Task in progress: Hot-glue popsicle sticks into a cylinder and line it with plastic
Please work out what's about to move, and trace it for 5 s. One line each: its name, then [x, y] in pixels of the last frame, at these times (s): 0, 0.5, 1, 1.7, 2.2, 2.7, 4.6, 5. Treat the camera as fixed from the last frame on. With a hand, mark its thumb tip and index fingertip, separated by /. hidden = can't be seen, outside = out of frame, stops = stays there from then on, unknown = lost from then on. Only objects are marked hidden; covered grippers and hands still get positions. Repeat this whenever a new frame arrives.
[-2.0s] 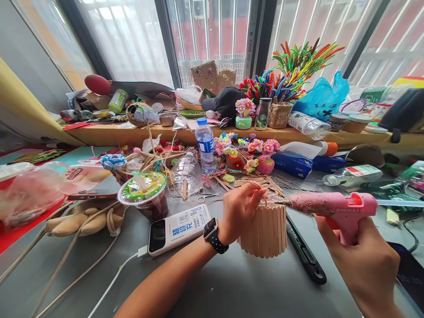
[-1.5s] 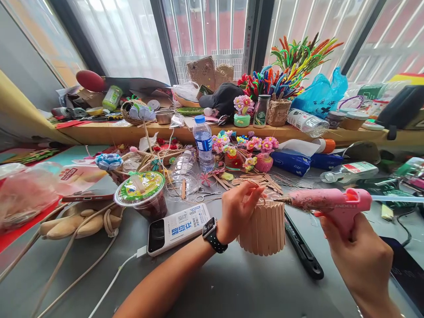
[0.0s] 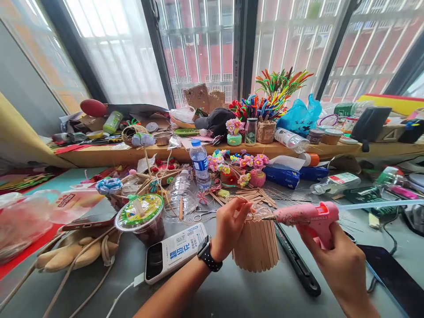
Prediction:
pink hot glue gun: [313, 217] [308, 215] [313, 212] [307, 187] [303, 190] [301, 198] stops
left hand: [250, 203]/[251, 208] [250, 204]/[251, 208] [251, 202]/[249, 207] [246, 198]/[244, 202] [243, 198]/[242, 201] [246, 202]/[245, 205] [250, 206]/[249, 209] [250, 207]/[249, 209]
right hand: [297, 228]/[317, 236] [301, 228]/[316, 241] [305, 226]/[320, 237] [293, 204]/[296, 205] [288, 207]/[298, 216] [286, 212]/[274, 203] [292, 213]/[273, 208] [290, 214]/[273, 207]

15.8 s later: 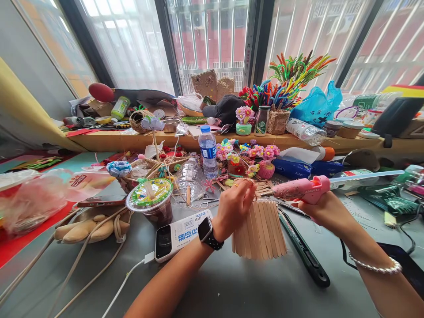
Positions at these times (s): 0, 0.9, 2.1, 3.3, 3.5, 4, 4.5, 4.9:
pink hot glue gun: [306, 190] [298, 186] [293, 183] [291, 185] [288, 185] [293, 185] [323, 181] [338, 178]
popsicle stick cylinder: [259, 230] [257, 233] [291, 236] [291, 236] [291, 236] [291, 236] [286, 239] [260, 235]
left hand: [254, 189]/[254, 191] [251, 187]/[245, 192] [311, 240]/[315, 255] [286, 221]/[292, 240] [284, 221]/[289, 237] [298, 220]/[313, 241] [273, 240]/[288, 220] [235, 231]/[252, 212]
right hand: [298, 203]/[278, 192] [289, 194]/[293, 197] [292, 191]/[297, 182] [290, 195]/[295, 191] [289, 197]/[293, 193] [294, 194]/[295, 194] [313, 186]/[308, 187] [330, 176]/[318, 182]

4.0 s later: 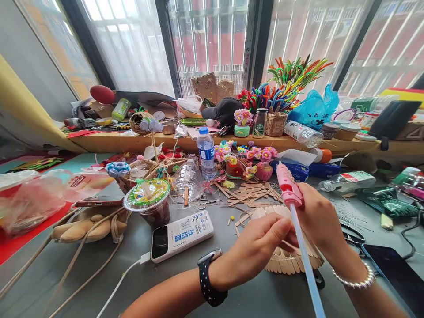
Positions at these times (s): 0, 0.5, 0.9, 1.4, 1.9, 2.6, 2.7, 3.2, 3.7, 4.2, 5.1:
pink hot glue gun: [288, 186] [316, 183] [331, 180] [324, 180] [313, 179] [306, 180] [304, 180] [299, 182] [295, 184] stops
popsicle stick cylinder: [286, 238] [281, 240] [255, 237] [265, 243] [258, 242] [257, 243] [253, 234] [246, 220] stops
left hand: [289, 221]/[305, 241] [268, 241]/[283, 221] [230, 232]/[248, 213] [243, 238]/[261, 220] [233, 222]/[244, 213] [224, 221]/[233, 220] [223, 222]/[231, 204] [251, 241]/[251, 206] [225, 238]/[242, 200] [230, 222]/[242, 200] [229, 224]/[242, 201]
right hand: [289, 196]/[290, 196] [306, 188]/[302, 189] [323, 178]/[312, 183] [313, 183]/[314, 183] [309, 183]/[308, 185] [304, 185]/[300, 188] [302, 184]/[299, 189] [297, 183]/[292, 191] [285, 196]/[300, 198] [297, 196]/[302, 195] [301, 198]/[306, 200]

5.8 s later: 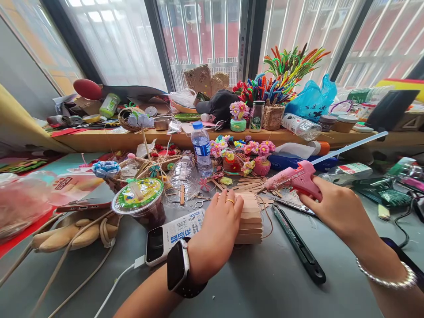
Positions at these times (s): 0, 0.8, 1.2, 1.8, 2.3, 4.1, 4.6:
pink hot glue gun: [297, 178] [295, 180] [296, 180] [295, 179] [295, 181] [264, 157] [265, 159]
left hand: [227, 224]/[241, 198] [227, 226]/[240, 197] [228, 227]/[243, 192] [230, 241]/[242, 190] [233, 241]/[243, 190] [282, 187]/[278, 189] [282, 191]/[277, 192]
right hand: [301, 193]/[312, 196] [298, 194]/[309, 196] [301, 193]/[310, 196] [300, 194]/[309, 196] [301, 194]/[305, 194] [307, 262]/[315, 232] unknown

